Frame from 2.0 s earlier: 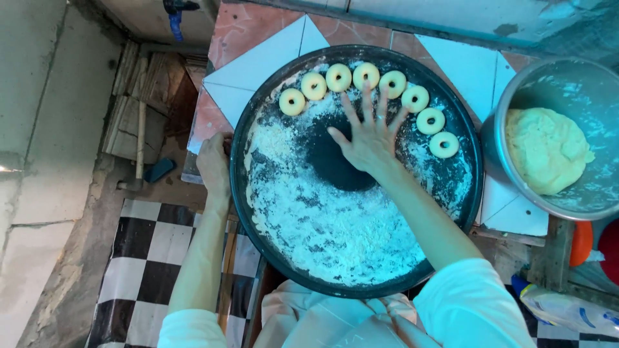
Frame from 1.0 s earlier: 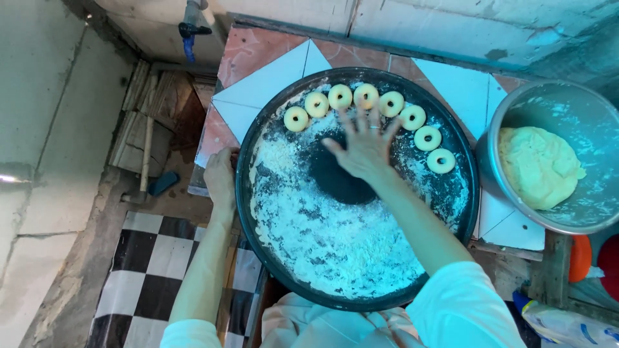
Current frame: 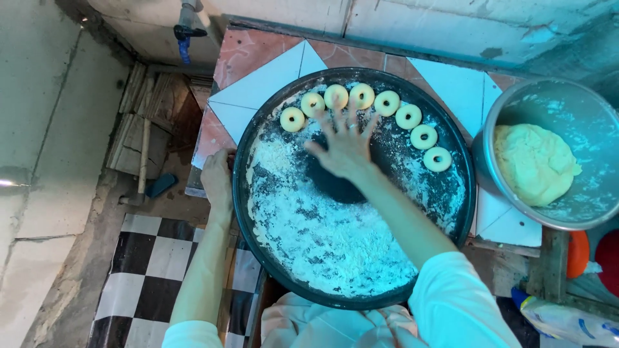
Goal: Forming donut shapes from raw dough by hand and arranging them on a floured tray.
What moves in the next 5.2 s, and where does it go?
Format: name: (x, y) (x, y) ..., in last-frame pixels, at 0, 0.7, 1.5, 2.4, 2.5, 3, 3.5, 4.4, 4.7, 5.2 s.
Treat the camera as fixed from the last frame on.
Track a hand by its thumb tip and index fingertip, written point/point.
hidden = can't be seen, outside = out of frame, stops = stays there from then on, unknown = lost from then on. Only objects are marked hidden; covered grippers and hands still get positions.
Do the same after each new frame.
small dough ball: hidden (367, 176) (356, 179) (356, 168) (362, 164) (357, 168) hidden hidden hidden hidden
right hand: (306, 142)/(315, 112) (340, 141)/(350, 107) (289, 179)/(290, 145) (354, 176)/(352, 166) (369, 161)/(365, 155) (358, 180)/(358, 167) (333, 145)/(343, 116) (317, 150)/(315, 123) (327, 184)/(313, 158) (333, 192)/(314, 158)

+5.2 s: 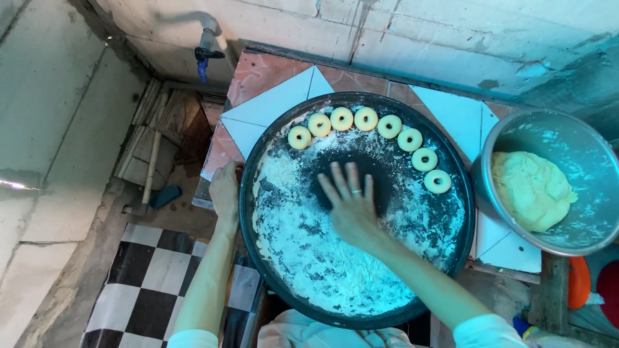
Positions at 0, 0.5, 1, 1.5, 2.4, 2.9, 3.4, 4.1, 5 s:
right hand: (337, 209)/(320, 176) (324, 207)/(326, 178) (345, 197)/(338, 166) (352, 202)/(346, 170) (349, 167)/(352, 139) (337, 167)/(333, 142) (318, 181)/(311, 156) (358, 176)/(355, 146) (323, 160)/(333, 133)

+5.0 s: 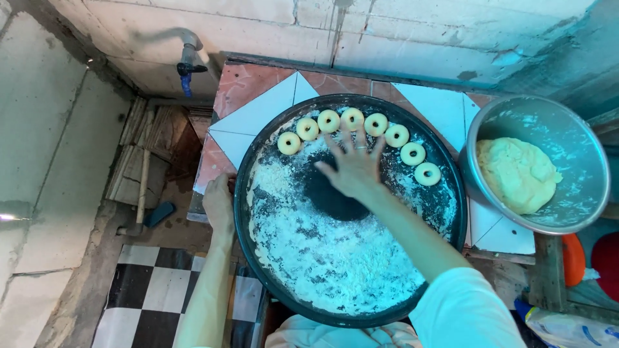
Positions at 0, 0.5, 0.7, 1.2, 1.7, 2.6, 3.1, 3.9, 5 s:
right hand: (318, 162)/(325, 135) (303, 164)/(314, 137) (347, 182)/(356, 154) (349, 174)/(351, 147) (348, 161)/(349, 133) (297, 175)/(297, 148) (294, 187)/(284, 163) (347, 183)/(345, 156) (348, 197)/(341, 167)

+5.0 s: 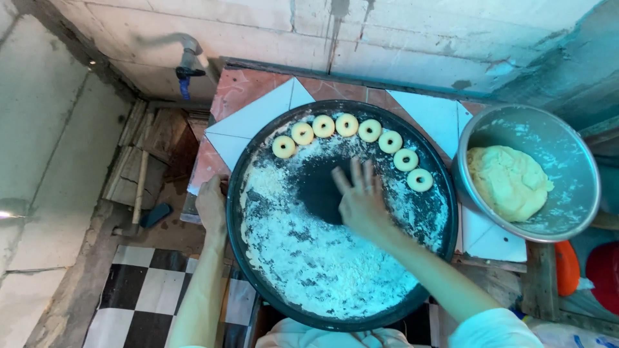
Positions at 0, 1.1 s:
left hand: (226, 184)/(231, 180) (209, 175)/(215, 177)
right hand: (343, 200)/(336, 171) (438, 207)/(443, 210)

